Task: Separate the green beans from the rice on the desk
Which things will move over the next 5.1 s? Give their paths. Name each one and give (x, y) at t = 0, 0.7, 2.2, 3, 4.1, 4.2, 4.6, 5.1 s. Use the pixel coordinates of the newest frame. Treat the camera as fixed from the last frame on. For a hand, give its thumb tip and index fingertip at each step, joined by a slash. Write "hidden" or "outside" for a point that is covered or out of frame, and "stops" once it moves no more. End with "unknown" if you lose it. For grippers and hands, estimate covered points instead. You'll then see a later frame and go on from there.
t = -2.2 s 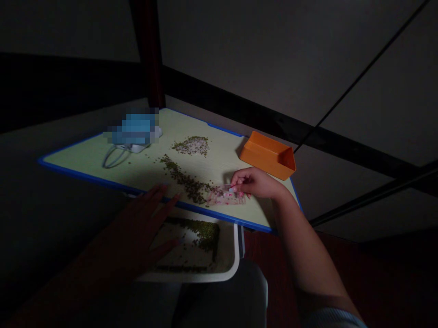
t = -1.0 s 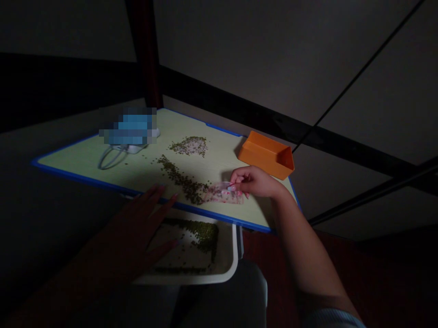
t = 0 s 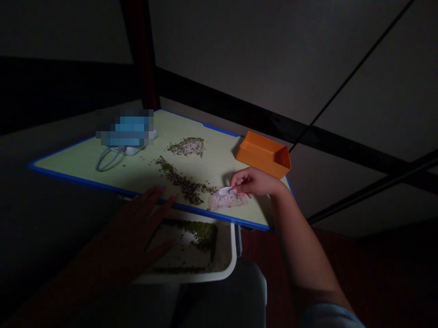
pink transparent protractor: (228, 198) (226, 191) (226, 197) (237, 187) (243, 187) (242, 193) (241, 192) (236, 207)
right hand: (233, 194)/(233, 193) (232, 187)/(234, 188) (232, 192)/(233, 191) (241, 183)/(244, 182) (249, 184)/(250, 183) (248, 190)/(249, 188) (247, 189)/(249, 187) (245, 208)/(247, 203)

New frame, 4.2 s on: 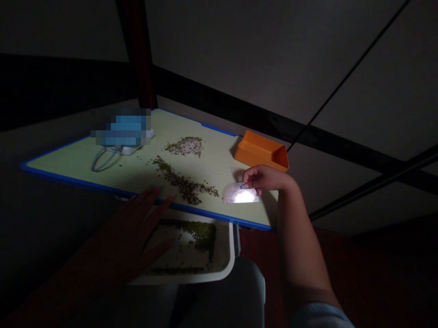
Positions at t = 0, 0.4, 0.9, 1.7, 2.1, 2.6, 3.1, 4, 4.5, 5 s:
pink transparent protractor: (240, 193) (239, 192) (235, 206) (235, 200) (238, 195) (232, 191) (230, 196) (237, 204) (239, 198) (233, 197)
right hand: (246, 189)/(247, 187) (245, 189)/(247, 187) (244, 207)/(245, 202) (245, 202)/(248, 195) (244, 195)/(249, 191) (239, 190)/(242, 187) (237, 195)/(240, 192) (243, 203)/(246, 197) (246, 199)/(249, 194) (239, 197)/(243, 193)

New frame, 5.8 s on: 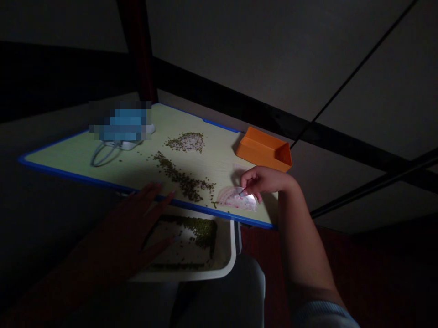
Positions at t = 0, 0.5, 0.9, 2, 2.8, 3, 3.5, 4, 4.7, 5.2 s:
pink transparent protractor: (237, 199) (241, 194) (232, 194) (235, 201) (246, 204) (243, 199) (234, 200) (232, 198) (232, 195) (238, 181)
right hand: (244, 198)/(247, 194) (248, 193)/(251, 191) (239, 193)/(244, 189) (241, 201)/(245, 196) (254, 203)/(256, 198) (251, 198)/(254, 195) (241, 199)/(243, 195) (239, 198)/(244, 194) (238, 193)/(244, 191) (245, 178)/(249, 179)

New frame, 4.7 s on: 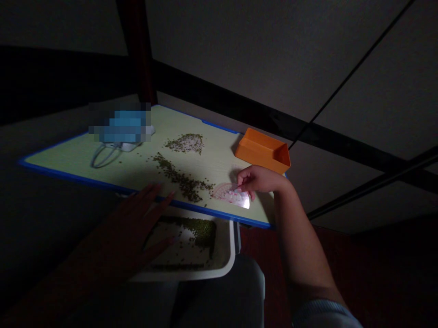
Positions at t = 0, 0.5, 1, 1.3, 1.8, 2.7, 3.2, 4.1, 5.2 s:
pink transparent protractor: (231, 195) (237, 182) (236, 190) (242, 192) (235, 193) (232, 191) (230, 194) (231, 204) (227, 200)
right hand: (237, 193)/(243, 191) (244, 179)/(248, 179) (243, 190)/(248, 187) (248, 191)/(252, 188) (241, 193)/(248, 188) (238, 190)/(244, 188) (237, 193)/(241, 189) (239, 203)/(243, 199) (234, 198)/(238, 195)

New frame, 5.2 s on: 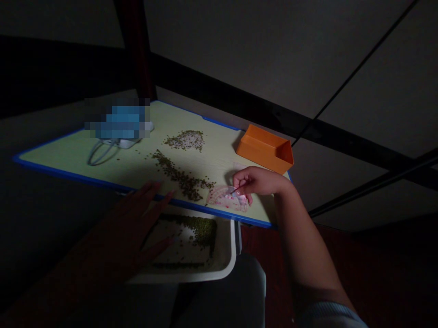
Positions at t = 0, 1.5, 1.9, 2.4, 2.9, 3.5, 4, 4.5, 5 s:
pink transparent protractor: (229, 199) (231, 191) (231, 190) (230, 190) (233, 193) (229, 185) (228, 189) (234, 192) (230, 193)
right hand: (235, 197)/(240, 194) (240, 189)/(244, 187) (240, 187)/(241, 186) (240, 186)/(238, 186) (241, 189)/(243, 188) (235, 181)/(240, 182) (236, 185)/(237, 184) (240, 188)/(243, 187) (239, 190)/(240, 189)

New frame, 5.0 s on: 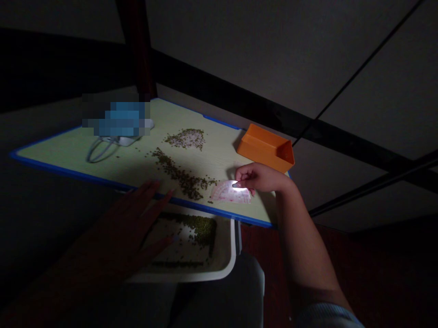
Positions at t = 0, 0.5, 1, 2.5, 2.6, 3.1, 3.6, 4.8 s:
pink transparent protractor: (231, 192) (230, 193) (229, 192) (229, 189) (229, 191) (231, 191) (227, 193) (220, 200)
right hand: (239, 190)/(240, 188) (237, 190)/(241, 189) (236, 190)/(238, 189) (236, 186)/(239, 185) (236, 188)/(238, 187) (237, 189)/(240, 188) (235, 190)/(238, 189) (227, 198)/(234, 195)

